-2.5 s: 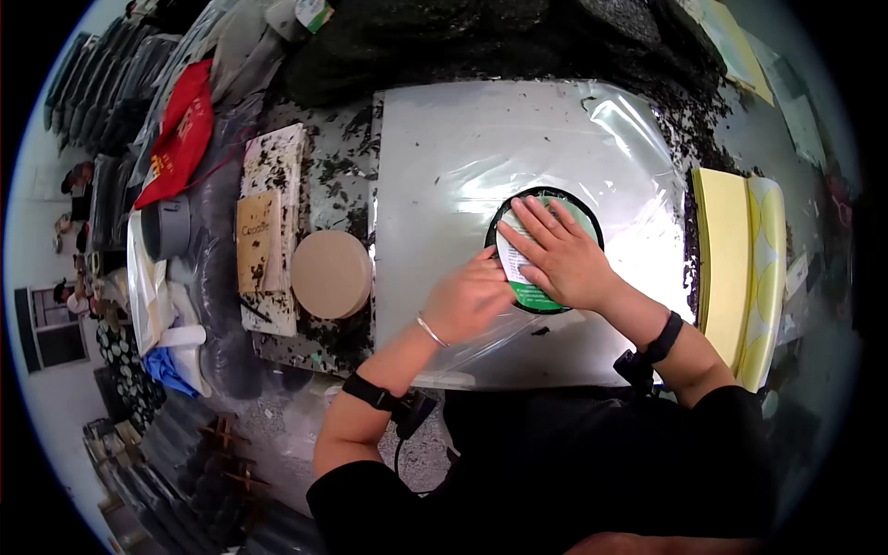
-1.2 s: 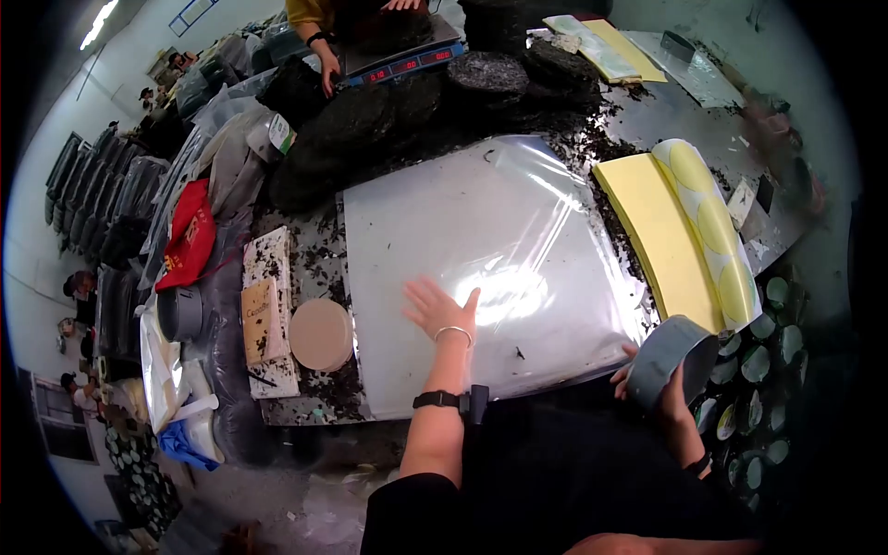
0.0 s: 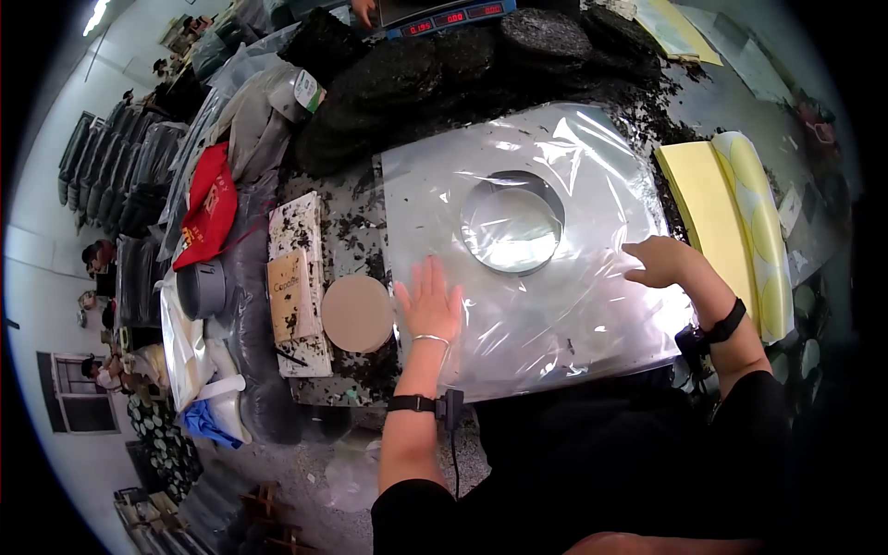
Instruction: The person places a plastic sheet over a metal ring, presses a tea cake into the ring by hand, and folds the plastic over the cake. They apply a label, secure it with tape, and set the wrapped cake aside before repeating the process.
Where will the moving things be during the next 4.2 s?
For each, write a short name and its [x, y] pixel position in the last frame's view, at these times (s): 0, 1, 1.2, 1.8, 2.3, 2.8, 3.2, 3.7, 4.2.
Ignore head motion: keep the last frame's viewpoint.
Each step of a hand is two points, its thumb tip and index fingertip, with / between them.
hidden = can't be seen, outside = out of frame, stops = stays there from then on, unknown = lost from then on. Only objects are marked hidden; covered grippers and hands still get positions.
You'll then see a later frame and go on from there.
round cardboard disc: [358, 314] [358, 314] [358, 314] [357, 311] [356, 315] [414, 275] [512, 259] hidden hidden
dark round tea cake: [544, 36] [530, 30] [556, 34] [567, 225] [458, 260] [569, 112] [550, 225] [526, 243] [519, 245]
left hand: [454, 287]/[432, 260] [371, 285]/[342, 271] [473, 319]/[447, 288] [403, 322]/[361, 307] [379, 323]/[356, 308] [442, 323]/[435, 285] [520, 298]/[499, 274] [531, 297]/[494, 212] [516, 261]/[497, 226]
right hand: [626, 277]/[625, 246] [558, 42]/[545, 26] [592, 78]/[575, 52] [570, 292]/[575, 232] [510, 282]/[472, 254] [647, 165]/[640, 149] [610, 266]/[599, 251] [556, 286]/[513, 218] [518, 232]/[505, 214]

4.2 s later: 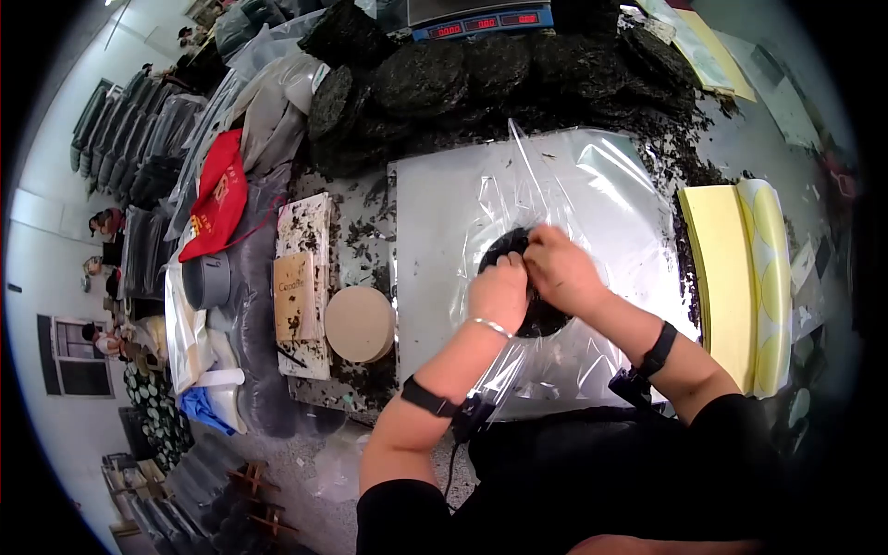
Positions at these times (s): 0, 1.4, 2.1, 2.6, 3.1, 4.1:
left hand: [523, 298]/[508, 258] [550, 299]/[561, 254] [543, 298]/[549, 255] [552, 298]/[549, 259] [560, 300]/[550, 262] [498, 300]/[467, 261]
right hand: [528, 270]/[518, 249] [564, 346]/[532, 321] [548, 301]/[545, 287] [568, 263]/[558, 253] [682, 366]/[673, 392] [528, 283]/[522, 255]

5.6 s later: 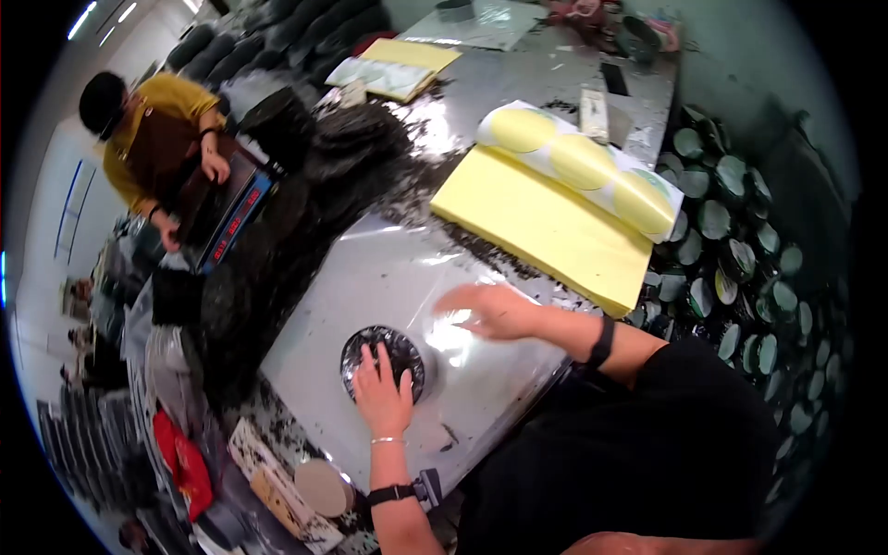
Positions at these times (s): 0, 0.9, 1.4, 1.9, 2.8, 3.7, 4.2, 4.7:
gray metal ring: [387, 366] [387, 366] [387, 366] [387, 366] [395, 376] [532, 391] [637, 372] [472, 327]
clear plastic sheet: [382, 365] [380, 369] [381, 367] [390, 365] [397, 375] [428, 365] hidden hidden
dark round tea cake: [382, 365] [385, 363] [381, 364] [376, 370] [375, 382] [424, 377] hidden hidden
round green and white label: hidden [643, 197] [641, 194] [626, 132] [375, 385] [421, 373] hidden hidden
clear plastic sheet: [409, 361] [409, 361] [409, 361] [409, 361] [409, 361] [409, 361] [409, 361] [438, 337]
left hand: [407, 374]/[381, 349] [408, 375]/[371, 343] [405, 372]/[373, 342] [403, 370]/[362, 348] [401, 416]/[385, 405] [422, 379]/[384, 385] [601, 370]/[581, 350] [365, 374]/[378, 381]
right hand: [457, 328]/[440, 312] [657, 198]/[655, 195] [639, 224]/[635, 212] [648, 160]/[634, 154] [373, 394]/[342, 378] [495, 413]/[479, 426] [613, 414]/[585, 394] [500, 385]/[497, 381]

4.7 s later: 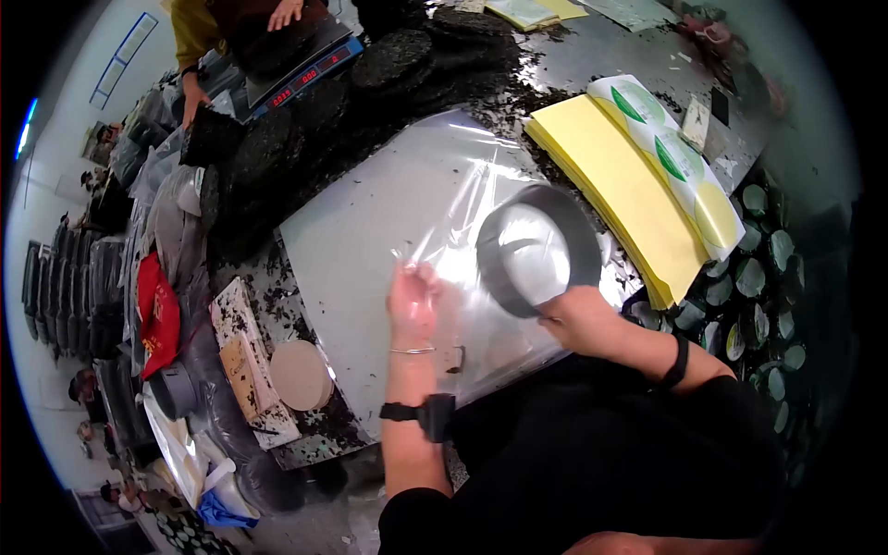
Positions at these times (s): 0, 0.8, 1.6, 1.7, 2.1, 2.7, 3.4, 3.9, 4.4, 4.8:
gray metal ring: [538, 251] [434, 250] stops
clear plastic sheet: [479, 257] [430, 269] [431, 257] stops
round cardboard disc: [301, 375] [299, 374] [415, 239] [420, 242] hidden hidden hidden hidden hidden hidden
dark round tea cake: [393, 60] hidden [350, 60] [364, 125] [417, 245] [415, 237] [408, 233] hidden hidden hidden
dark round tea cake: hidden hidden hidden hidden [377, 72] [377, 72] [351, 95] [411, 234] [425, 245] [427, 248]
left hand: [412, 257]/[425, 269] [329, 369]/[290, 372] [440, 267]/[422, 245] [455, 277]/[431, 252] [441, 287]/[390, 228] [420, 231]/[403, 198] [342, 218]/[360, 200] [422, 238]/[409, 194] [451, 256]/[439, 227] [457, 255]/[437, 223]
right hand: [551, 320]/[548, 315] [536, 338]/[506, 328] [414, 67]/[377, 53] [431, 134]/[396, 120] [455, 271]/[415, 226] [423, 216]/[405, 194] [406, 116]/[373, 110] [465, 284]/[427, 267] [442, 249]/[441, 239] [436, 205]/[434, 201]

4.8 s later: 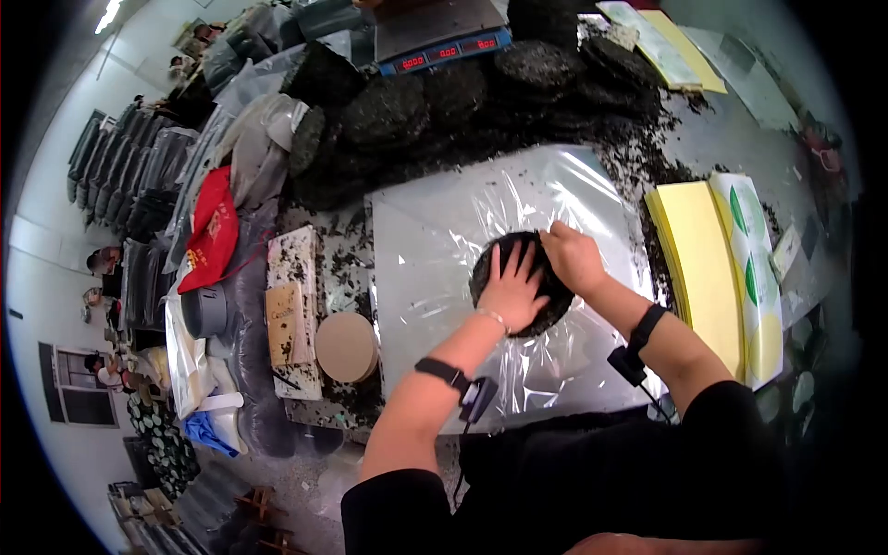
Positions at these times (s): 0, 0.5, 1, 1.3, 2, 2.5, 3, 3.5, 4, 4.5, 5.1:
clear plastic sheet: [516, 284] [516, 284] [518, 297] [519, 289] [529, 285] [535, 299] [522, 285] [515, 286] [520, 288] [545, 285] [539, 295]
dark round tea cake: [523, 284] [524, 282] [523, 282] [519, 278] [536, 292] [535, 295] [536, 289] [533, 292] [535, 292] [543, 287] [537, 294]
round green and white label: [758, 277] [758, 277] [758, 277] [758, 277] [758, 277] [758, 277] [758, 277] [759, 280] [760, 278] [692, 281] [524, 284]
left hand: [547, 301]/[539, 261] [552, 305]/[538, 257] [582, 465]/[602, 436] [540, 334]/[498, 308] [508, 280]/[485, 245] [531, 300]/[538, 274] [542, 306]/[550, 260] [550, 302]/[560, 267] [547, 298]/[562, 269] [545, 295]/[540, 265] [552, 303]/[551, 277]
right hand: [548, 248]/[548, 243] [593, 284]/[625, 242] [567, 339]/[598, 283] [530, 302]/[522, 272] [539, 295]/[528, 270] [540, 293]/[538, 264] [546, 307]/[553, 303] [740, 297]/[752, 281] [744, 298]/[750, 281] [743, 263]/[747, 240] [525, 306]/[517, 262]

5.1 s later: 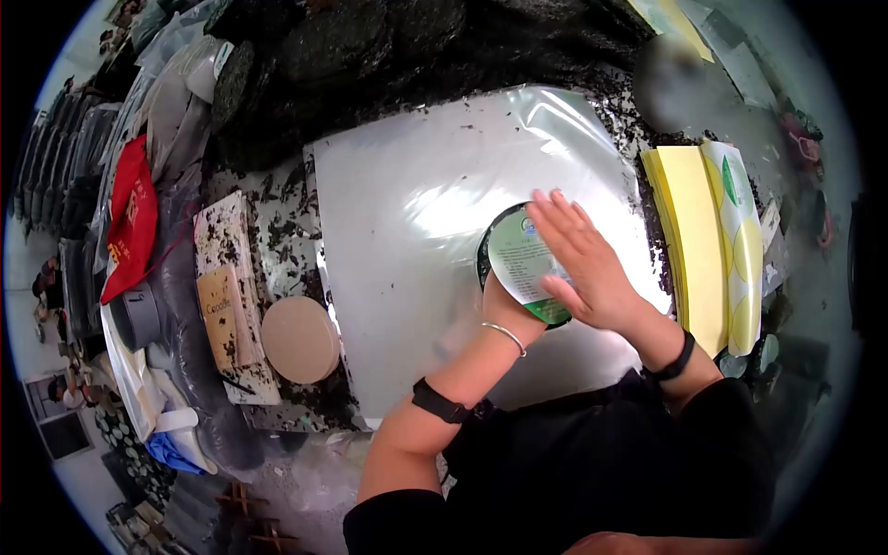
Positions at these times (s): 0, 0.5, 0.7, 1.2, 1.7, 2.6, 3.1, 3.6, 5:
gray metal ring: [534, 265] [527, 305] [577, 304] [667, 369] [689, 442] [497, 238] stops
clear plastic sheet: [534, 265] [521, 324] [574, 329] [561, 304] hidden hidden hidden hidden hidden
dark round tea cake: [534, 265] [521, 324] [574, 329] [561, 304] hidden hidden hidden hidden hidden
round green and white label: [531, 259] [522, 320] [579, 312] [561, 292] hidden hidden hidden hidden hidden
clear plastic sheet: [479, 250] [479, 250] [479, 250] [479, 250] [495, 263] [494, 258] [485, 250] stops
round cardboard disc: [300, 339] [300, 339] [300, 339] [300, 339] [300, 339] [300, 339] [300, 335] [236, 312] hidden
dark round tea cake: hidden hidden hidden hidden hidden hidden hidden outside [501, 232]
left hand: [560, 279]/[554, 246] [488, 286]/[475, 263] [573, 295]/[556, 279] [565, 313]/[497, 299] [680, 371]/[676, 352] [564, 345]/[567, 329] [342, 342]/[295, 339] [271, 386]/[255, 352] [491, 222]/[483, 175]
right hand: [538, 289]/[526, 233] [522, 390]/[494, 357] [571, 364]/[550, 340] [690, 354]/[647, 343] [684, 458]/[664, 422] [603, 380]/[593, 369] [604, 242]/[590, 214] [482, 17]/outside [497, 172]/[478, 169]

